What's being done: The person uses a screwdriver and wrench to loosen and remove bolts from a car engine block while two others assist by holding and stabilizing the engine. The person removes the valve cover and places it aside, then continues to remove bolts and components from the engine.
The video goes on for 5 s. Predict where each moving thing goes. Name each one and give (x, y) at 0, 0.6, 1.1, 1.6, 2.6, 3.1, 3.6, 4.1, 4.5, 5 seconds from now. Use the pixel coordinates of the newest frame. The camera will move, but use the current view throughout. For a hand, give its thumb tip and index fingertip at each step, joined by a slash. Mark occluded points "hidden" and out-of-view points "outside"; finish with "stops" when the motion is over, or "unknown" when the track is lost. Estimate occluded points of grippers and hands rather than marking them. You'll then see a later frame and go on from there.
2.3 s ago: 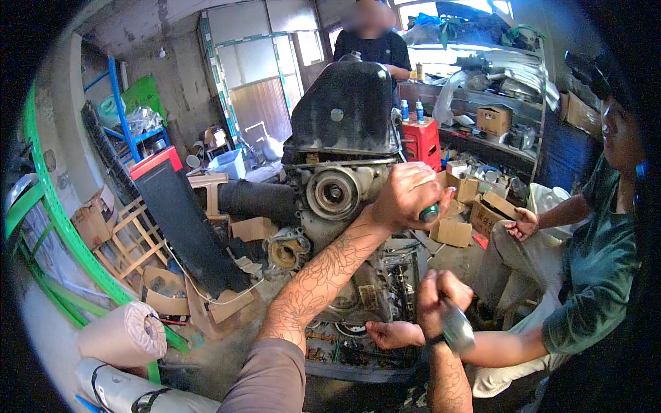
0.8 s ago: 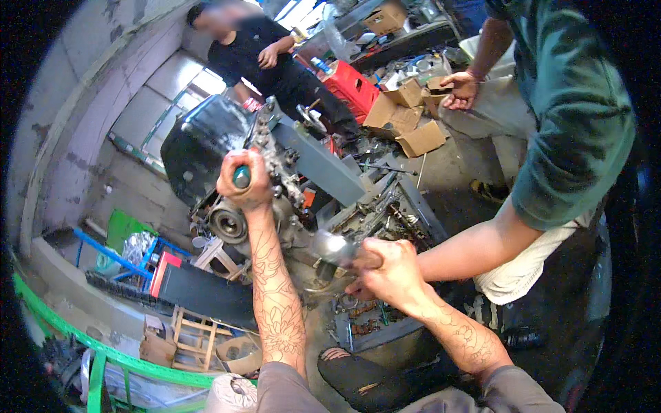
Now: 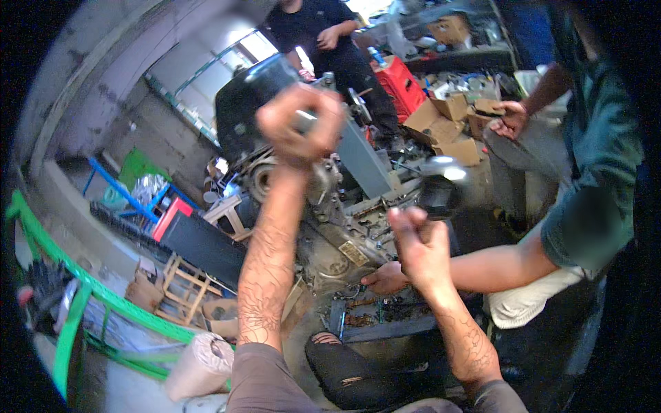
green-handled screwdriver: (305, 120) (274, 278) (297, 210) (318, 199) (338, 161) (383, 126) (392, 140) (368, 70) (379, 91) (386, 107)
ratchet wrench: (438, 196) (397, 178) (342, 123) (369, 134) (397, 90) (424, 70) (433, 81) (413, 23) (421, 63) (436, 82)
black engine oil pan: (251, 108) (251, 108) (263, 105) (291, 106) (260, 62) (263, 29) (278, 21) outside outside (382, 49)
left hand: (338, 103)/(327, 111) (272, 288)/(280, 244) (257, 173)/(272, 177) (279, 175)/(296, 188) (245, 118)/(255, 143) (289, 41)/(284, 64) (331, 5)/(318, 19) outside outside/(361, 7) (395, 36)/(392, 44)
right hand: (394, 214)/(397, 235) (369, 238)/(370, 228) (311, 164)/(316, 166) (333, 164)/(333, 169) (349, 130)/(360, 132) (386, 102)/(396, 103) (394, 108)/(396, 113) (371, 48)/(382, 49) (387, 72)/(398, 72) (395, 92)/(404, 94)

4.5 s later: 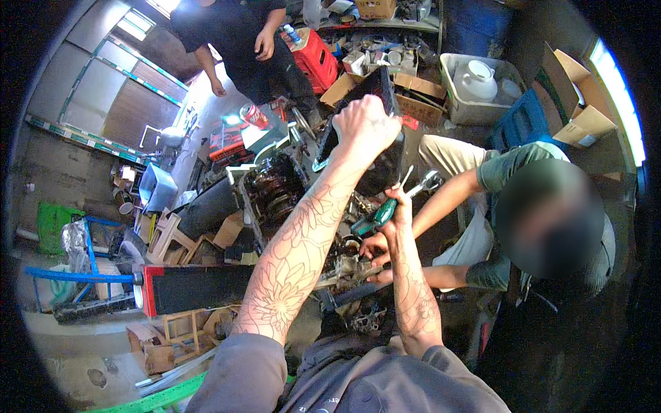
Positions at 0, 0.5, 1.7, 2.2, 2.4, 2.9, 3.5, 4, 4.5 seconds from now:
ratchet wrench: (418, 189) (417, 184) (464, 302) (456, 287) (453, 278) (447, 283) (430, 296) (439, 345) (417, 384)
black engine oil pan: (370, 134) (376, 146) (365, 165) (349, 180) (345, 181) (342, 177) (348, 177) hidden hidden
left hand: (400, 120)/(378, 118) (379, 109)/(369, 109) (354, 159)/(349, 157) (346, 199)/(342, 197) (339, 208)/(336, 206) (341, 195)/(339, 193) (348, 142)/(343, 140) (241, 261)/(242, 252) (274, 367)/(275, 367)
right hand: (390, 191)/(396, 188) (388, 196)/(392, 192) (356, 266)/(346, 265) (354, 273)/(344, 271) (357, 273)/(348, 271) (365, 284)/(359, 282) (370, 270)/(364, 266) (431, 361)/(433, 356) (402, 397)/(407, 393)

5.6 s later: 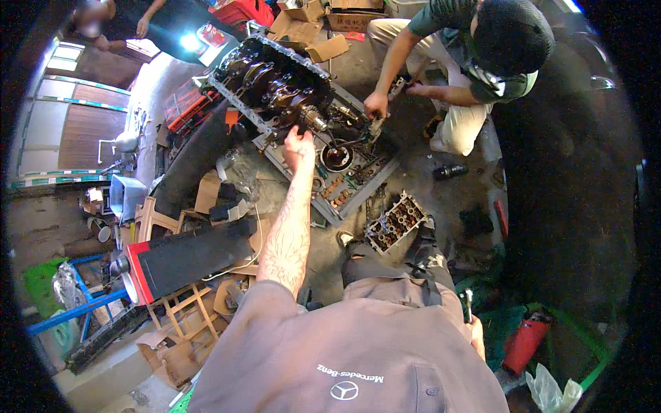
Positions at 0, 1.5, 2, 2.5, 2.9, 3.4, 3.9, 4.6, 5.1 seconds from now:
green-handled screwdriver: hidden hidden hidden hidden hidden hidden (474, 367) (473, 362) (471, 345)
ratchet wrench: (468, 307) hidden hidden hidden hidden (481, 339) (476, 339) (476, 337) (474, 322)
metal timing chain: (305, 124) (344, 156) (356, 212) (340, 192) (342, 179) (339, 181) stops
left hand: (305, 131)/(297, 127) (313, 153)/(306, 149) (331, 205)/(326, 206) (324, 193)/(317, 192) (316, 195)/(310, 191) (322, 191)/(317, 187) (327, 191)/(322, 187) (331, 187)/(326, 183) (331, 189)/(329, 184)
right hand: (462, 324)/(463, 317) (466, 340)/(464, 335) (471, 342)/(469, 337) (474, 348)/(472, 343) (474, 350)/(472, 346) (479, 355)/(476, 355) (468, 353)/(470, 353) (471, 350)/(471, 348) (469, 331)/(469, 335)

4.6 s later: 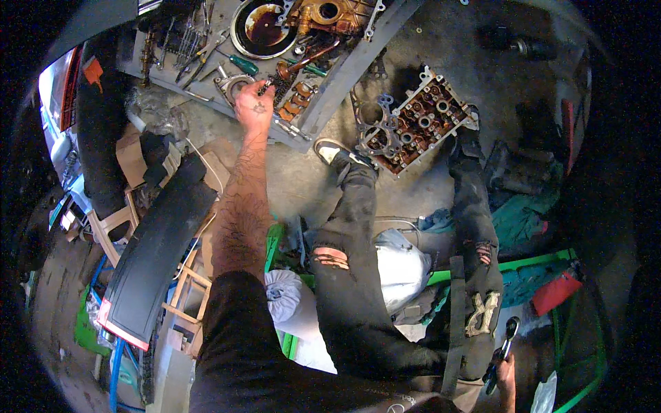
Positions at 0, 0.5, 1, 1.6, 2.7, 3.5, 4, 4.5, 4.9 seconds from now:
green-handled screwdriver: (493, 378) (496, 373) (496, 372) (496, 370) hidden hidden (396, 260) (301, 293) (261, 284)
ratchet wrench: (508, 340) (512, 334) (515, 330) (516, 326) (528, 249) (466, 209) (363, 243) (273, 265) (271, 276)
metal timing chain: (280, 88) (285, 88) (289, 91) (302, 90) (296, 99) stops
left hand: (272, 88)/(261, 82) (277, 88)/(271, 79) (294, 87)/(285, 80) (305, 90)/(290, 81) (277, 272)/(269, 263) (297, 319)/(298, 315) (208, 294)/(211, 291) (96, 230)/(97, 222) (119, 217)/(119, 217)
right hand: (497, 359)/(498, 355) (502, 350)/(501, 350) (501, 349)/(502, 347) (499, 346)/(501, 345) (523, 288)/(524, 272) (461, 235)/(463, 238) (364, 263)/(371, 260) (267, 293)/(279, 292) (254, 281)/(256, 281)

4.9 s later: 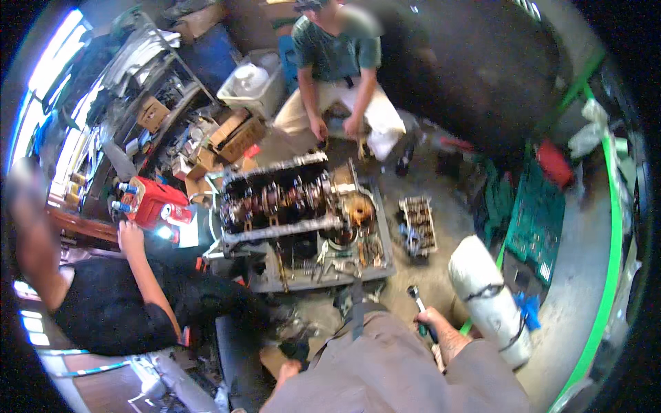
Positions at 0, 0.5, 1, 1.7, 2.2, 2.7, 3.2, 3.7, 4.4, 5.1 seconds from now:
green-handled screwdriver: (422, 328) (429, 341) (426, 310) hidden hidden (404, 264) stops
ratchet wrench: (419, 304) (426, 318) (417, 290) (401, 264) (401, 260) (404, 278) (385, 298) (390, 302) (398, 296) (404, 310)
chrome socket: hidden hidden hidden hidden hidden hidden (370, 297) (374, 296) (385, 286) (386, 292)
left hand: (299, 361)/(297, 364) (302, 336)/(301, 334) (307, 347)/(306, 348) (317, 358)/(317, 359) (322, 352)/(322, 353) (347, 303)/(349, 303) (367, 288)/(375, 289) (374, 289)/(379, 291) (387, 283)/(386, 288) (386, 295)/(384, 297)
right hand: (415, 318)/(417, 319) (421, 333)/(422, 333) (422, 302)/(421, 301) (404, 272)/(406, 268) (406, 266)/(410, 266) (408, 288)/(408, 286) (393, 307)/(393, 303) (393, 312)/(394, 306) (400, 308)/(401, 308) (405, 314)/(402, 315)

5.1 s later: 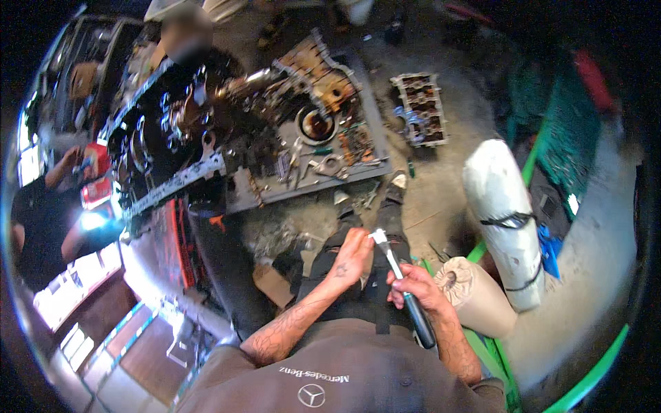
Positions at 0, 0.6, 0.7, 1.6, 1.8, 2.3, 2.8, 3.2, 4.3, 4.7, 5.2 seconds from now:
ratchet wrench: (396, 269) (378, 332) (388, 342) (541, 95) (523, 84) (406, 61) (382, 108) (422, 104) (410, 123) stops
chrome socket: (371, 236) hidden hidden hidden hidden hidden (568, 160) (572, 145) (572, 150) (585, 130) (578, 151)
left hand: (372, 238)/(370, 238) (334, 323)/(359, 287) (352, 344)/(376, 307) (552, 88)/(527, 87) (518, 83)/(510, 71) (401, 50)/(387, 51) (376, 100)/(363, 86) (422, 107)/(405, 88) (409, 125)/(387, 109) (415, 124)/(396, 110) (415, 126)/(396, 112)
right hand: (394, 283)/(390, 282) (385, 347)/(375, 343) (391, 357)/(376, 349) (550, 101)/(535, 106) (535, 93)/(526, 86) (534, 189)/(533, 192) (567, 160)/(566, 165) (570, 141)/(571, 144) (572, 145)/(572, 149) (588, 132)/(583, 129) (580, 150)/(578, 153)

